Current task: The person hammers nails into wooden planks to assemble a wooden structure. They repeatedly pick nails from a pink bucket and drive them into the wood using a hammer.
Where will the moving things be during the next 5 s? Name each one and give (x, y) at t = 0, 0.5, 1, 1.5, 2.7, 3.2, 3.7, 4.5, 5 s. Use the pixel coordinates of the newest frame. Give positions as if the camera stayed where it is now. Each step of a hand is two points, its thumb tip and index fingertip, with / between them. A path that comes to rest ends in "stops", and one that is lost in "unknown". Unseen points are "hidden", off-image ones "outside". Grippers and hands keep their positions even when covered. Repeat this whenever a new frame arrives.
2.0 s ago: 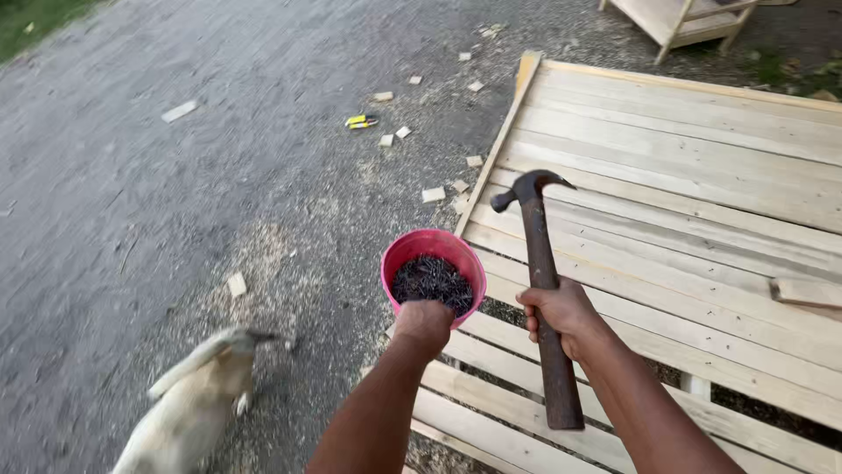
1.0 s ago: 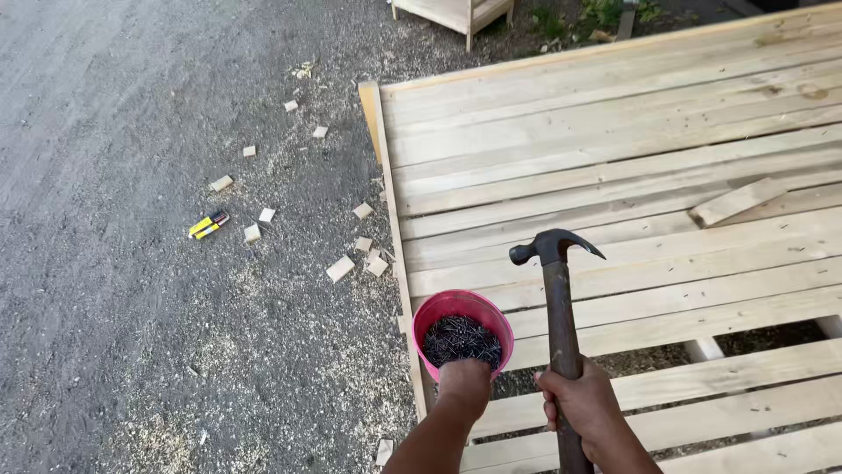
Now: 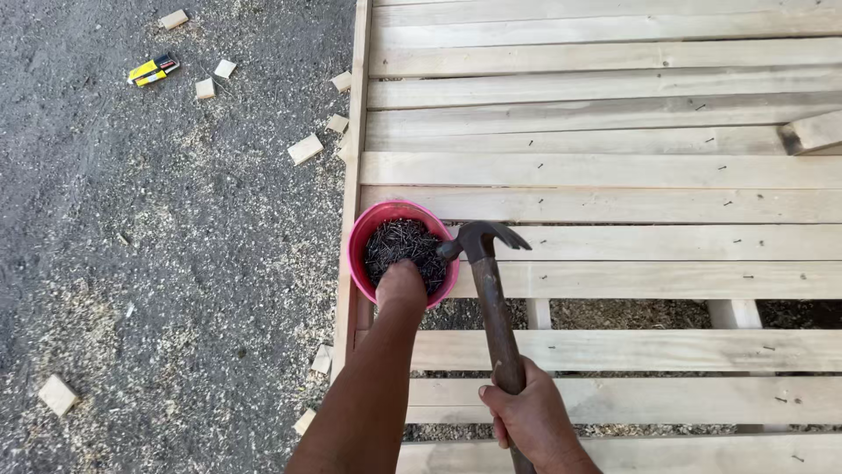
claw hammer with wooden handle: (500, 340) (496, 347) (496, 337) (506, 327) (479, 374) (488, 405) (461, 402) (462, 391) (459, 403)
small metal nail: hidden hidden hidden hidden hidden (378, 442) (360, 467) hidden hidden
left hand: (410, 274)/(408, 273) (416, 276)/(417, 273) (415, 268)/(416, 259) (415, 268)/(397, 252) (384, 394)/(377, 387) (374, 443)/(367, 444) (367, 460)/(363, 463) (360, 451)/(353, 451) (359, 452)/(355, 448)
right hand: (481, 388)/(493, 387) (478, 401)/(493, 397) (477, 393)/(492, 391) (498, 379)/(512, 375) (515, 428)/(509, 397) (533, 445)/(528, 423) (508, 428)/(500, 406) (507, 417)/(493, 390) (499, 433)/(495, 413)

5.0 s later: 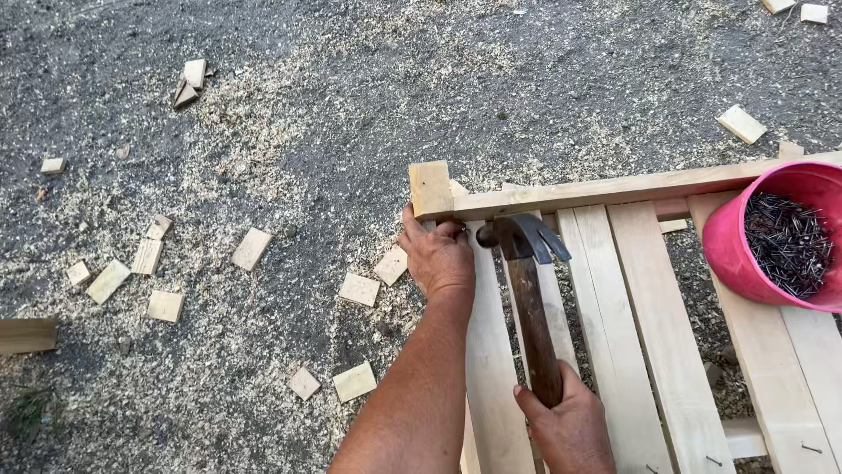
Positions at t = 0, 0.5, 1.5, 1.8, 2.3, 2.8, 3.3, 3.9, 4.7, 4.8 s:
claw hammer with wooden handle: (535, 336) (522, 316) (530, 312) (545, 324) (522, 315) (527, 318) (525, 303) (545, 307) (532, 358) (524, 320)
left hand: (465, 237)/(468, 232) (461, 241)/(467, 234) (456, 252)/(465, 241) (445, 239)/(443, 212) (445, 230)/(466, 192) (440, 222)/(453, 169) (454, 205)/(456, 176) (453, 190)/(457, 187) stops
right hand: (516, 385)/(531, 380) (518, 371)/(535, 370) (534, 359)/(549, 348) (538, 369)/(556, 356) (522, 366)/(536, 358) (526, 367)/(537, 358) (533, 363)/(547, 346) (543, 362)/(560, 343) (540, 411)/(551, 388) (529, 387)/(541, 364)

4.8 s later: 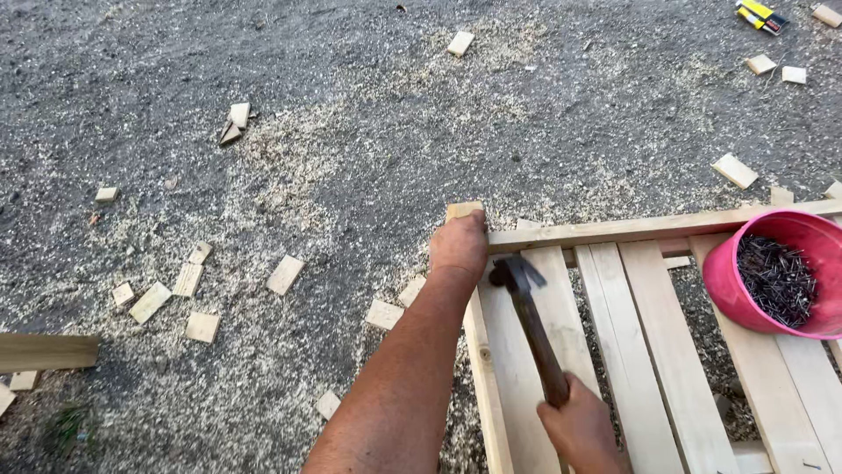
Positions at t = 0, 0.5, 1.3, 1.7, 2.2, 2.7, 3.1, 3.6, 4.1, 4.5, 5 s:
claw hammer with wooden handle: (541, 348) (534, 346) (535, 367) (539, 325) (536, 340) (570, 346) (568, 346) (557, 322) (595, 342) (603, 334) (604, 320)
left hand: (478, 226)/(481, 227) (476, 226)/(480, 231) (478, 228)/(480, 227) (477, 228)/(480, 228) (482, 242)/(478, 231) (475, 230)/(479, 227) (513, 225)/(516, 218) (722, 303)/(740, 299) (736, 317)/(728, 295) (731, 324)/(732, 319) (747, 295)/(744, 295)
right hand: (546, 412)/(557, 391) (536, 401)/(547, 380) (533, 420)/(549, 398) (530, 378)/(544, 359) (532, 394)/(548, 371) (561, 400)/(580, 377) (563, 397)/(581, 376) (549, 396)/(548, 383) (636, 376)/(625, 366) (629, 371)/(627, 352) (621, 372)/(630, 369)

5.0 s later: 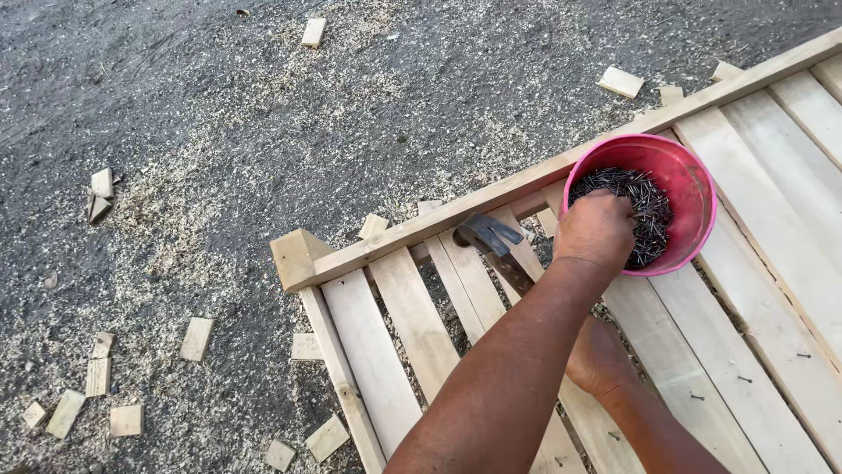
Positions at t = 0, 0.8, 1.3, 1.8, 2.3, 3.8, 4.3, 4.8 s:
claw hammer with wooden handle: (518, 282) (551, 298) (528, 319) (523, 331) (521, 336) (507, 310) (508, 322) (499, 319)
small metal nail: hidden (380, 291) (409, 255) (420, 256) (421, 256) hidden hidden hidden
left hand: (630, 221)/(629, 220) (379, 289)/(380, 282) (410, 255)/(408, 252) (422, 257)/(418, 254) (424, 255)/(420, 253) (435, 303)/(433, 296) stops
right hand: (542, 331)/(556, 321) (548, 345)/(563, 337) (534, 371)/(546, 360) (529, 384)/(541, 377) (525, 388)/(536, 376) (508, 363)/(518, 349) stops

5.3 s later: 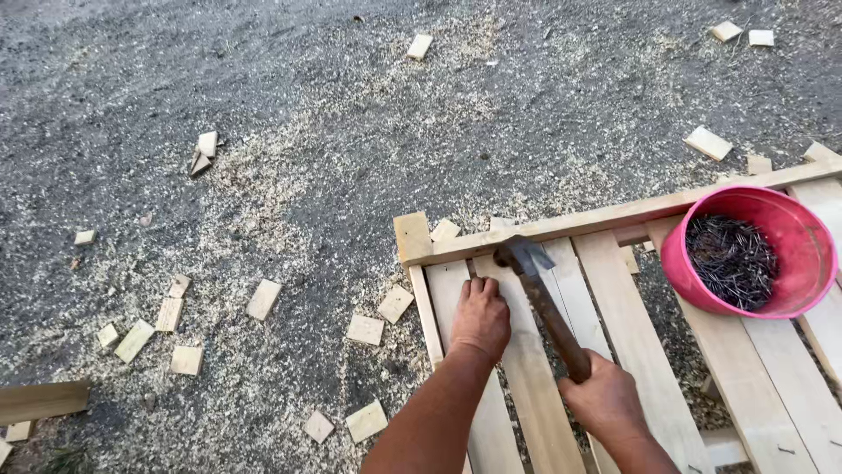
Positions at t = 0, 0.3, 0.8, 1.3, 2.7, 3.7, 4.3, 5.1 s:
claw hammer with wooden handle: (560, 334) (552, 336) (600, 342) (567, 317) (583, 332) (691, 373) stops
left hand: (500, 314)/(496, 308) (495, 313)/(491, 306) (493, 293)/(492, 291) (721, 286)/(730, 282) (736, 271)/(740, 252) (725, 293)/(746, 287) (718, 298)/(729, 298) (734, 282)/(736, 278)
right hand: (566, 383)/(573, 374) (560, 386)/(566, 371) (595, 393)/(607, 382) (569, 377)/(579, 375) (594, 394)/(605, 396) (682, 383)/(700, 376) (687, 388)/(703, 383) (686, 384)/(705, 383)

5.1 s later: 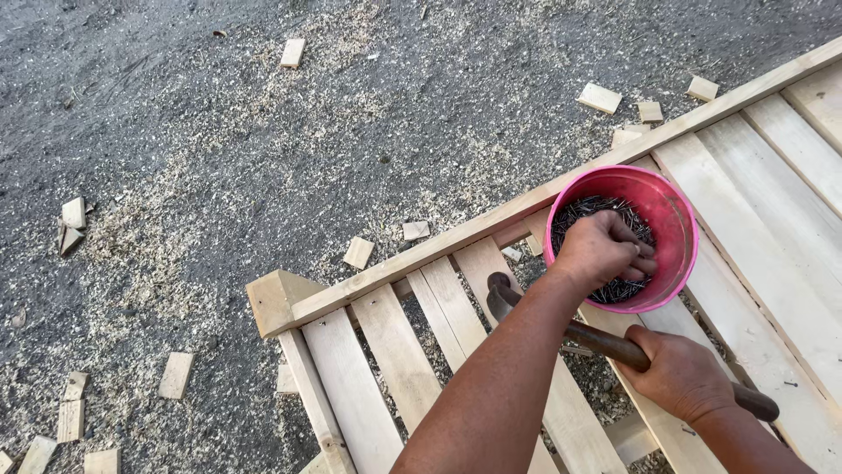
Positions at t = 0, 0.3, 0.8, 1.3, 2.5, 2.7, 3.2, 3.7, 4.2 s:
claw hammer with wooden handle: (616, 348) (620, 343) (609, 329) (565, 341) (556, 344) (564, 341) (554, 343) stops
small metal nail: hidden (617, 236) (442, 280) (443, 265) hidden hidden hidden hidden hidden
left hand: (636, 245)/(637, 240) (615, 229)/(607, 221) (442, 279)/(442, 269) (443, 266)/(443, 260) (449, 259)/(450, 257) (450, 265)/(448, 258) (467, 259)/(467, 253) (458, 262)/(460, 253) (454, 270)/(450, 258)
right hand: (613, 356)/(632, 350) (622, 356)/(635, 350) (604, 370)/(623, 366) (572, 388)/(587, 378) (551, 395)/(563, 383) (555, 394)/(571, 388) (548, 398)/(560, 389) (546, 395)/(557, 391) (544, 392)/(556, 397)

